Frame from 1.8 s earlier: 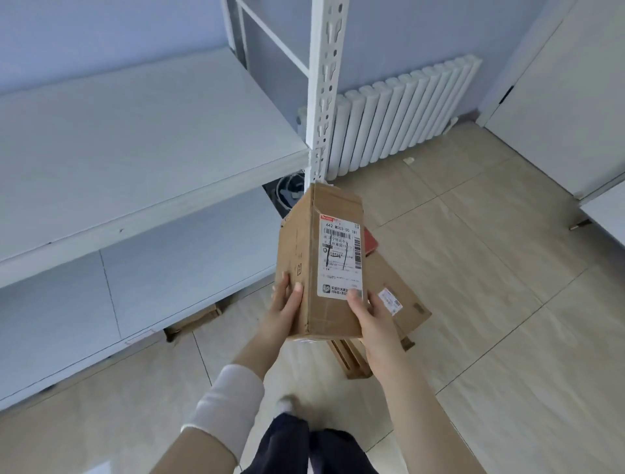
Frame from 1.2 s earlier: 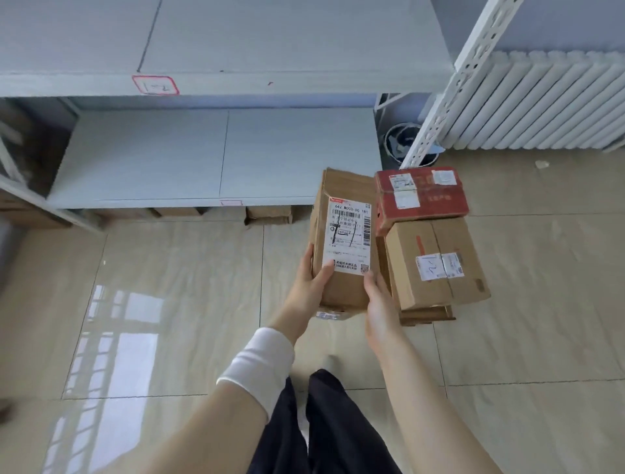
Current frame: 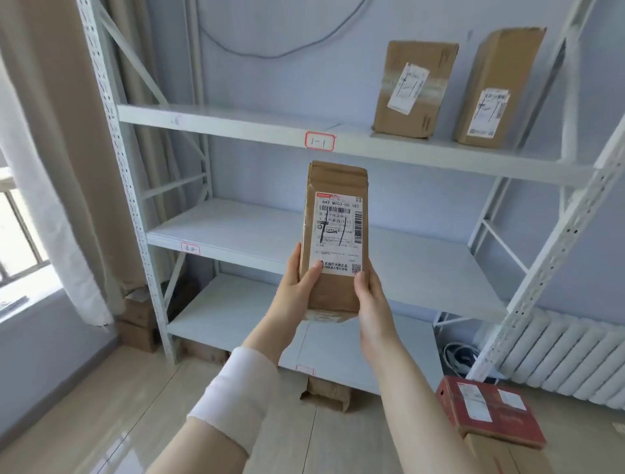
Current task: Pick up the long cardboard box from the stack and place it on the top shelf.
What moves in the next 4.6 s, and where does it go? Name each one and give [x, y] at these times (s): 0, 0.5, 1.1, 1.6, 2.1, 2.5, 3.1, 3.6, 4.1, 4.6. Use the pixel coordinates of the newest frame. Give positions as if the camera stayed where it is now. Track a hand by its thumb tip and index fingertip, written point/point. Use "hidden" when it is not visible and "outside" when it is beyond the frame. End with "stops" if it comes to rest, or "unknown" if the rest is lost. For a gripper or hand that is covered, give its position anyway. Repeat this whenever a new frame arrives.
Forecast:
long narrow cardboard box with red-marked label: [335, 239] [317, 106] [295, 27] [308, 57] [315, 76] [322, 88] [319, 88] [323, 88] [316, 86] [316, 86]
left hand: [321, 260]/[310, 238] [300, 134]/[293, 110] [279, 54]/[273, 36] [297, 77]/[292, 64] [306, 96]/[300, 82] [311, 112]/[311, 99] [311, 114]/[312, 108] [312, 116]/[312, 111] [304, 108]/[295, 93] [368, 139]/[371, 121]
right hand: [358, 269]/[355, 253] [337, 145]/[338, 128] [307, 62]/[311, 47] [319, 83]/[324, 72] [318, 102]/[325, 90] [322, 115]/[334, 102] [323, 117]/[327, 109] [324, 119]/[339, 110] [330, 121]/[350, 107] [381, 154]/[402, 140]

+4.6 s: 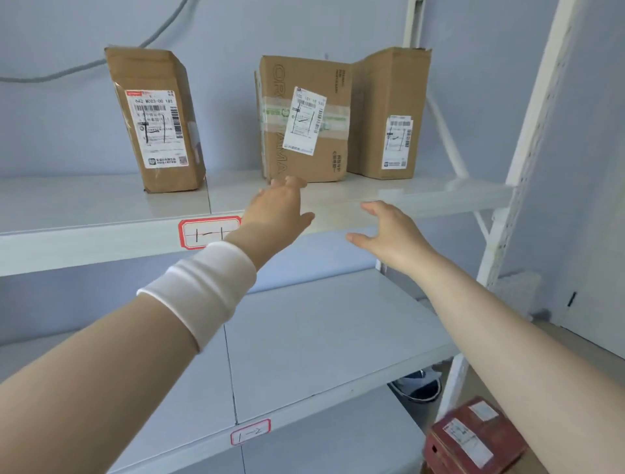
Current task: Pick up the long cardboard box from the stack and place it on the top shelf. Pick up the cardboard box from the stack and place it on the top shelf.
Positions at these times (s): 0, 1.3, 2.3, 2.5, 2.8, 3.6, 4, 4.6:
wide brown cardboard box marked 1-2: hidden outside outside outside outside outside outside [502, 429]
left hand: [311, 211]/[301, 179] outside/[552, 466] outside/[523, 460] outside/[522, 464] outside/[515, 458] [571, 461]/[541, 441] [565, 467]/[522, 455] [450, 425]/[410, 421]
right hand: [345, 233]/[361, 200] outside outside outside outside outside outside [536, 425]/[534, 419]

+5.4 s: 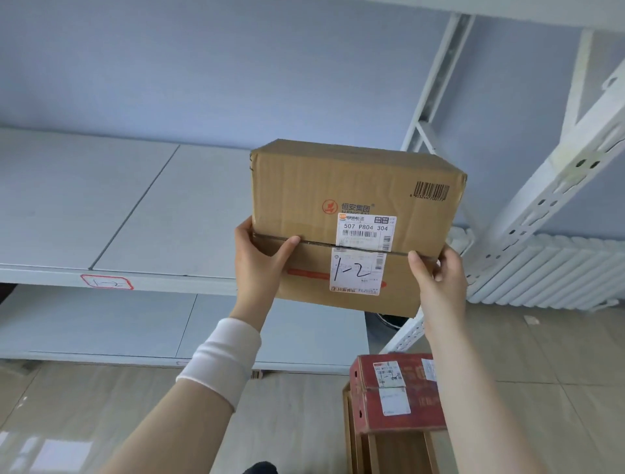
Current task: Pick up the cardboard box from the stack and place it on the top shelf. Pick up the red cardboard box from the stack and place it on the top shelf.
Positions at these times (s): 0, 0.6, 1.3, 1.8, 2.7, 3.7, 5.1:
wide brown cardboard box marked 1-2: [352, 230] [344, 207] [342, 181] [337, 164] stops
left hand: [296, 236]/[260, 216] [297, 238]/[269, 216] [301, 215]/[277, 197] [302, 193]/[278, 177] [338, 309]/[323, 279] [402, 404]/[393, 379] [370, 383]/[367, 388]
right hand: [411, 251]/[424, 239] [388, 250]/[401, 238] [374, 225]/[381, 214] [369, 204]/[375, 194] [401, 337]/[425, 321] [466, 454]/[484, 462] [450, 384]/[450, 391]

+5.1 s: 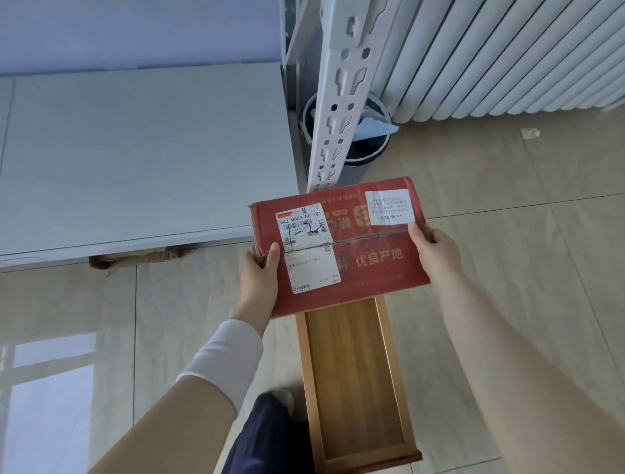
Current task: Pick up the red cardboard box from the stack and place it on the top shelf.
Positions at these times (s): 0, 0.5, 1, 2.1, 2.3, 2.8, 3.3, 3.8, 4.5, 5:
red cardboard box: [340, 246] [322, 367] outside hidden hidden hidden outside outside outside outside
left hand: [272, 242]/[270, 251] [164, 447]/[168, 445] outside unknown
right hand: [411, 220]/[411, 231] [440, 395]/[444, 404] outside unknown

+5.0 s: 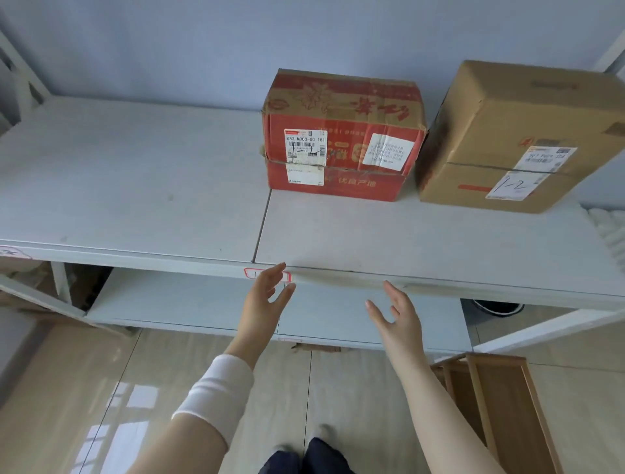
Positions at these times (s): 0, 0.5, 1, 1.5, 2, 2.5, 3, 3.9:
red cardboard box: [342, 137] [342, 137] [342, 137] [342, 137] [342, 137] [345, 134] [341, 127] [318, 123]
left hand: [292, 285]/[288, 265] [270, 384]/[270, 362] [306, 397]/[311, 371] [308, 278]/[313, 256] [288, 178]/[249, 147] [290, 156]/[273, 137] [289, 148]/[254, 126] [450, 193]/[417, 163]
right hand: [367, 301]/[383, 280] [333, 412]/[347, 384] [364, 417]/[370, 385] [360, 283]/[370, 255] [379, 184]/[410, 163] [386, 166]/[406, 154] [380, 162]/[408, 150] [550, 202]/[575, 186]

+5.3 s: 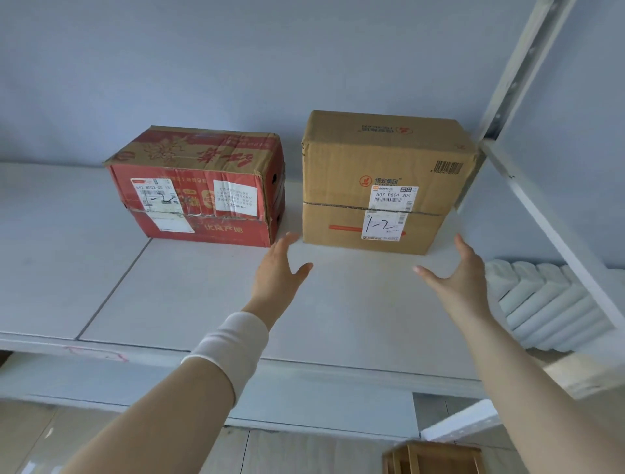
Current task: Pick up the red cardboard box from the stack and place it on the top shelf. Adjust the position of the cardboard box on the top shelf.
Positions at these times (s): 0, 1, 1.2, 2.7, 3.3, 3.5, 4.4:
right hand: [414, 266]/[457, 235] outside/[556, 346] unknown

